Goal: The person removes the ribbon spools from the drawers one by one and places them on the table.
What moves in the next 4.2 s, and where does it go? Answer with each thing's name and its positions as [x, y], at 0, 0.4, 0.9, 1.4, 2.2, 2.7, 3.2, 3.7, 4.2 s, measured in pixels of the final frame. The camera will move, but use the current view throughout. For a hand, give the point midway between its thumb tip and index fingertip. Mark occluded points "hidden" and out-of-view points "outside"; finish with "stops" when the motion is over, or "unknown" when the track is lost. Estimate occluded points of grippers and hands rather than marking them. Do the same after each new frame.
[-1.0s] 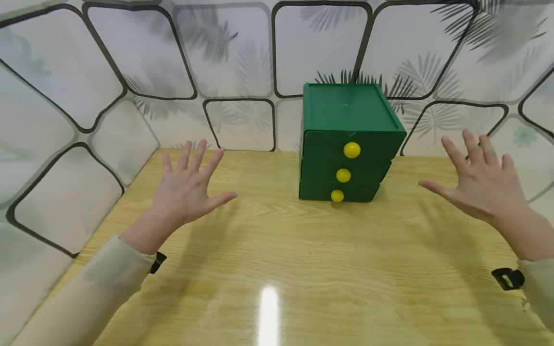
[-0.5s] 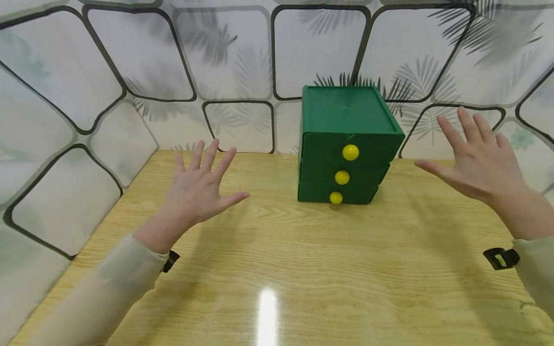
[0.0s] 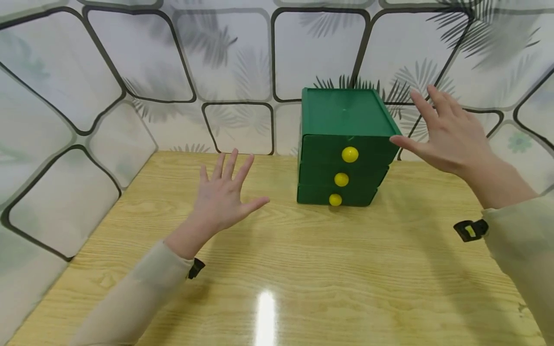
left hand: [260, 177] [275, 181] [287, 180] [309, 184] [341, 177] [353, 169] [358, 161] stops
right hand: [405, 114] [383, 105] [370, 109] [369, 114] [366, 118] unknown

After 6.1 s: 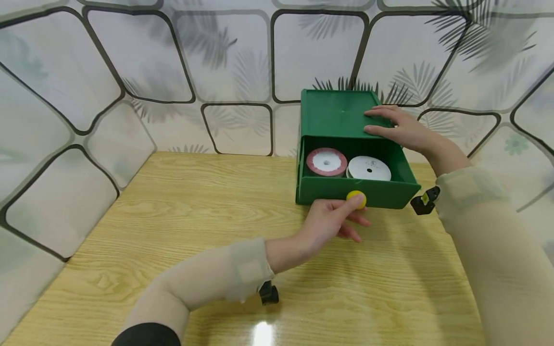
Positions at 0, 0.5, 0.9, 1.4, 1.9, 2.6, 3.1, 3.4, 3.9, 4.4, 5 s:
left hand: [366, 206] [367, 216] [363, 216] [333, 225] [292, 201] [313, 150] [336, 158] [340, 165] [337, 169] [335, 171] [333, 173]

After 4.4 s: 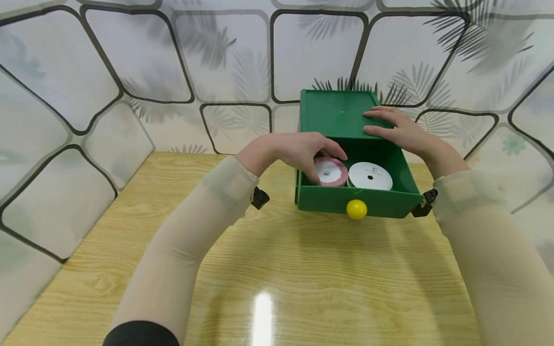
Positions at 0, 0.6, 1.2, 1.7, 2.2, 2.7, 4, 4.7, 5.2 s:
pink ribbon spool: [327, 172] [327, 172] [329, 173] [331, 171] [333, 166] [335, 160] [261, 139] [232, 157] [224, 168]
left hand: [334, 171] [333, 173] [333, 173] [335, 171] [339, 166] [342, 160] [265, 137] [236, 155] [227, 167]

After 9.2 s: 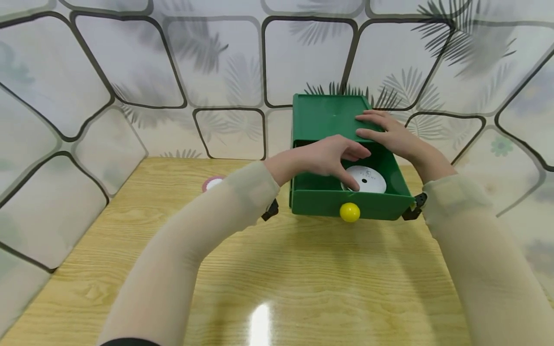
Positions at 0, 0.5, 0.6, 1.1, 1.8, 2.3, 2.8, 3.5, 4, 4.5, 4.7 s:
white ribbon spool: [364, 181] [364, 181] [364, 181] [362, 178] [361, 179] [367, 170] [358, 156] [320, 135] [266, 130] [242, 148] [240, 156]
left hand: [364, 170] [366, 175] [365, 176] [362, 177] [362, 177] [368, 170] [361, 156] [322, 134] [268, 133] [244, 149] [242, 157]

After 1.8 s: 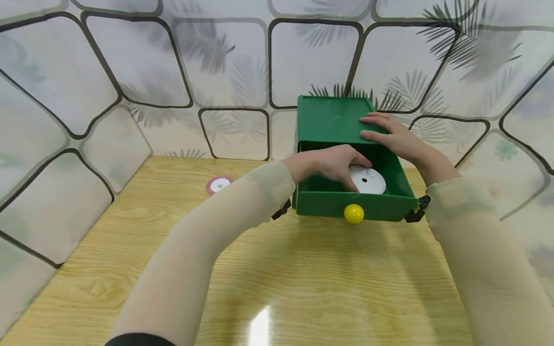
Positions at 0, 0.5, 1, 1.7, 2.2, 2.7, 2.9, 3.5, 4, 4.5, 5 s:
white ribbon spool: [364, 181] [371, 172] [362, 158] [325, 136] [271, 130] [248, 147] [245, 156] [245, 173] [251, 181] [253, 187] [252, 186]
left hand: [366, 179] [372, 171] [365, 157] [327, 135] [273, 133] [249, 149] [246, 157] [247, 173] [252, 181] [254, 185] [252, 186]

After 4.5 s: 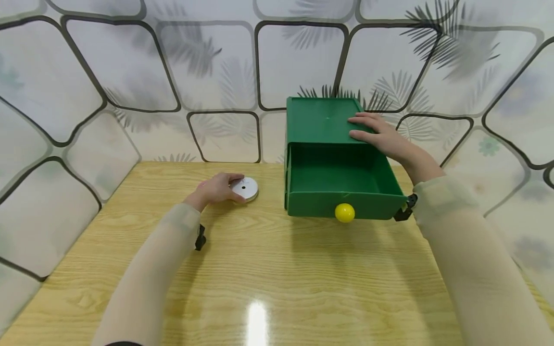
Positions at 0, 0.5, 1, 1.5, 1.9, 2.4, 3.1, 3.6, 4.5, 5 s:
left hand: [245, 188] [244, 188] [243, 190] [241, 178] [246, 179] [257, 199] [302, 233] [338, 231] [351, 217] [349, 210]

